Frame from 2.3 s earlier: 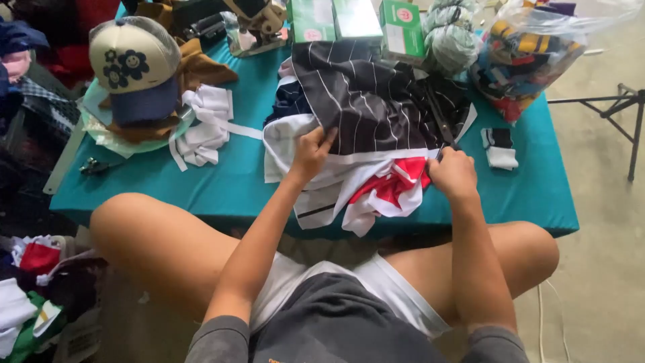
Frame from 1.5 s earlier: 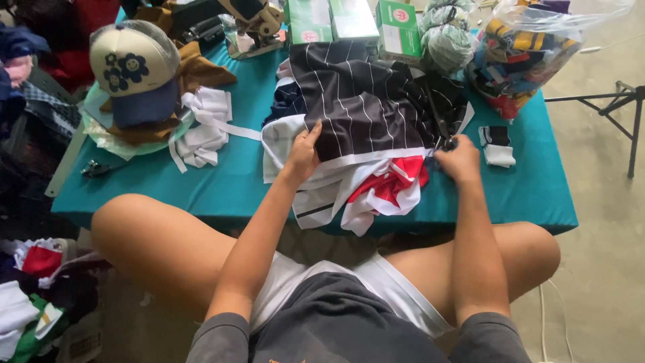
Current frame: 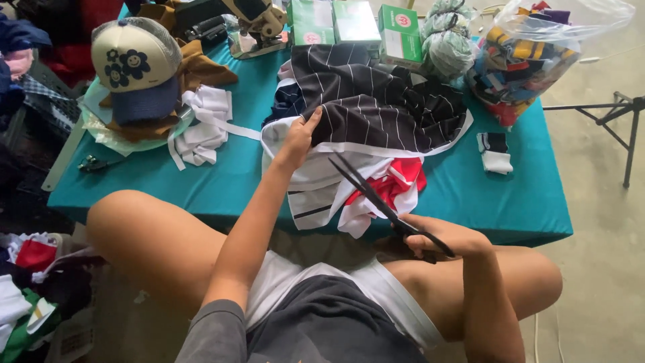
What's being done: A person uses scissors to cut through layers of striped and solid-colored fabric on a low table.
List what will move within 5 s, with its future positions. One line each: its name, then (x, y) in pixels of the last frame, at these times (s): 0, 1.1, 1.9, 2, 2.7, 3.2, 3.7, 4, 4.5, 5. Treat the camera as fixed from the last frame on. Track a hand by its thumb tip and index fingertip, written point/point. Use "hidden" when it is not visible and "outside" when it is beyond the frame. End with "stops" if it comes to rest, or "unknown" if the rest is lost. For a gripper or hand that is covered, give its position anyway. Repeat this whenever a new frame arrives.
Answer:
large black scissors: (388, 212) (357, 202) (352, 199) (351, 198) stops
right hand: (405, 243)/(394, 235) (354, 233)/(354, 229) (346, 224)/(342, 224) (346, 225)/(344, 221) (346, 220)/(337, 221) (343, 221)/(339, 212) (342, 221)/(341, 213) (342, 222)/(343, 214) stops

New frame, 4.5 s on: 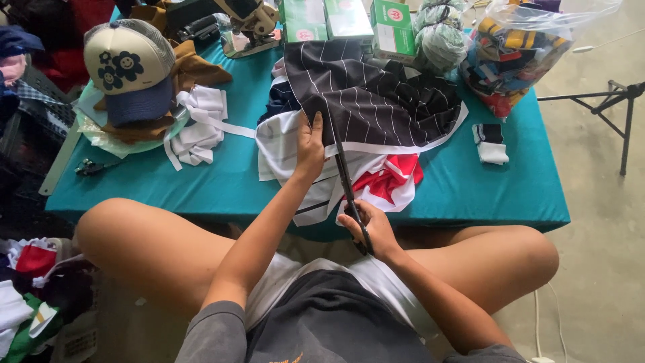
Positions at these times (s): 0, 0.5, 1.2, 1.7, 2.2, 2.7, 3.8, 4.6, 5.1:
large black scissors: (347, 188) (347, 188) (348, 189) (384, 181) (365, 182) (355, 187) (341, 194) (346, 175) (346, 175)
left hand: (316, 114)/(322, 109) (315, 113)/(321, 108) (316, 114)/(320, 113) (318, 121)/(309, 135) (320, 114)/(319, 120) (318, 101)/(319, 116) (315, 100)/(324, 108) (322, 116)/(332, 113) (322, 111)/(333, 121)
right hand: (336, 216)/(341, 210) (338, 216)/(343, 210) (344, 219)/(345, 213) (377, 217)/(379, 216) (350, 220)/(352, 200) (362, 215)/(354, 210) (347, 218)/(334, 213) (340, 203)/(339, 192) (339, 204)/(340, 193)

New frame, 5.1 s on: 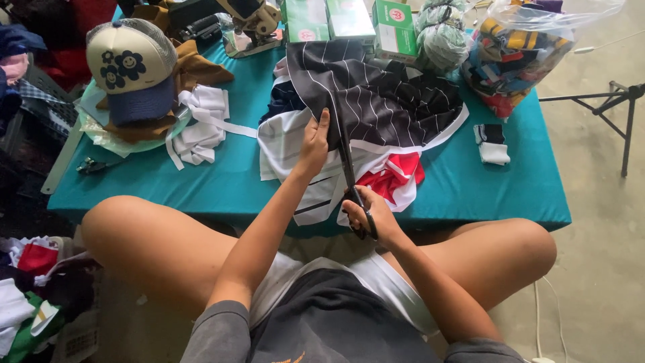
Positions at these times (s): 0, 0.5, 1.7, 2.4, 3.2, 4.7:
large black scissors: (349, 174) (348, 174) (348, 175) (348, 175) (372, 188) (413, 136)
left hand: (325, 110)/(336, 120) (324, 109)/(335, 119) (322, 109)/(334, 120) (321, 108)/(334, 116) (293, 115)/(299, 121) (303, 107)/(310, 97)
right hand: (342, 204)/(342, 193) (341, 202)/(342, 197) (339, 202)/(342, 197) (340, 202)/(343, 199) (383, 215)/(383, 214) (396, 145)/(406, 161)

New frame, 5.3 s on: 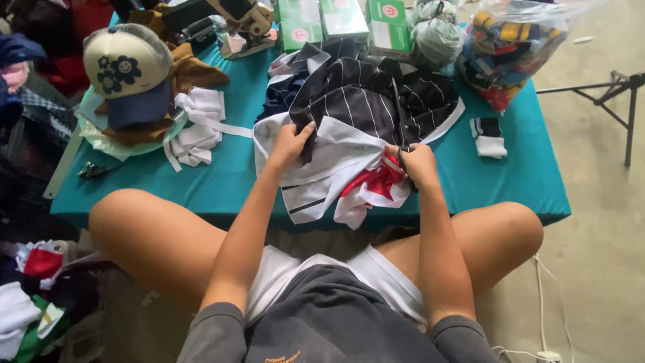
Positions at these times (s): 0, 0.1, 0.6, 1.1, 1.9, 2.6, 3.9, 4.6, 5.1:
large black scissors: (402, 135) (402, 135) (410, 138) (383, 155) (353, 187) (339, 173) (339, 164) stops
left hand: (312, 124)/(308, 138) (310, 116)/(306, 132) (317, 118)/(313, 127) (326, 107)/(322, 123) (306, 92)/(309, 110) (307, 102)/(318, 119) (307, 107)/(322, 113) (309, 108)/(321, 103) (307, 112)/(314, 106)
right hand: (384, 151)/(397, 163) (387, 151)/(399, 163) (398, 145)/(405, 156) (387, 179)/(383, 167) (377, 213)/(363, 221) (341, 200)/(332, 182) (338, 191)/(335, 175) stops

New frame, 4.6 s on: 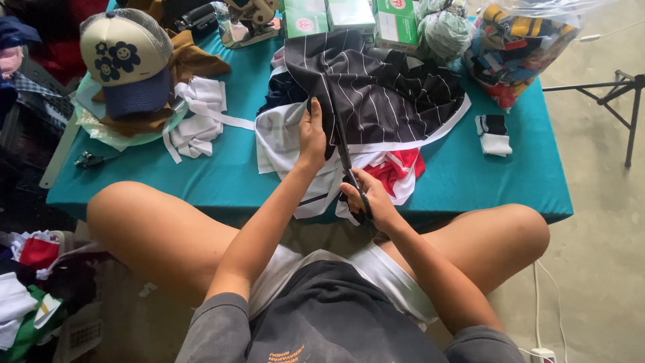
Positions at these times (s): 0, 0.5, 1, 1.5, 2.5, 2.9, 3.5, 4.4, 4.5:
large black scissors: (345, 159) (346, 160) (345, 160) (345, 160) (346, 162) (401, 180) (442, 124) (440, 133) (440, 133)
left hand: (314, 101)/(326, 96) (312, 105)/(319, 99) (313, 103)/(322, 96) (314, 104)/(321, 97) (312, 104)/(325, 105) (289, 112)/(297, 115) (293, 113)/(287, 104) (303, 130)/(302, 125) (307, 99)/(304, 107)
right hand: (342, 185)/(341, 173) (342, 186)/(340, 172) (341, 186)/(341, 173) (342, 185)/(342, 173) (342, 187)/(343, 175) (405, 191)/(396, 185) (426, 145)/(441, 143) (351, 161)/(347, 142) (354, 142)/(351, 138)

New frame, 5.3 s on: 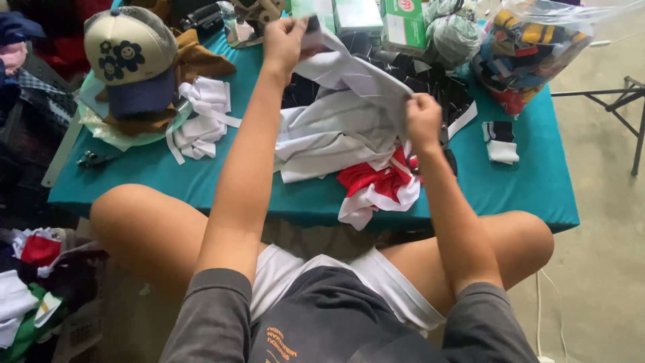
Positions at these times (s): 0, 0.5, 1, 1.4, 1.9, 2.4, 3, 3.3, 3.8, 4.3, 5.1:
black pinstriped fabric: (375, 81) (384, 81) (384, 91) (385, 85) (382, 86) (387, 92) (375, 89) (368, 88) (388, 81) (385, 88) (378, 93)
left hand: (307, 17)/(308, 33) (332, 26)/(337, 19) (353, 116)/(379, 93) (352, 114)/(355, 107) (360, 114)/(353, 114) (347, 76)/(345, 67) (341, 98)/(321, 120) (312, 111)/(292, 99) (329, 26)/(319, 43) (352, 99)/(342, 135) (337, 110)/(334, 119)
right hand: (411, 101)/(405, 103) (418, 103)/(417, 95) (377, 124)/(377, 118) (395, 124)/(398, 124) (421, 120)/(423, 121) (439, 83)/(440, 76) (400, 113)/(392, 102) (382, 132)/(376, 130) (388, 107)/(385, 104) (348, 150)/(342, 147) (366, 143)/(370, 142)

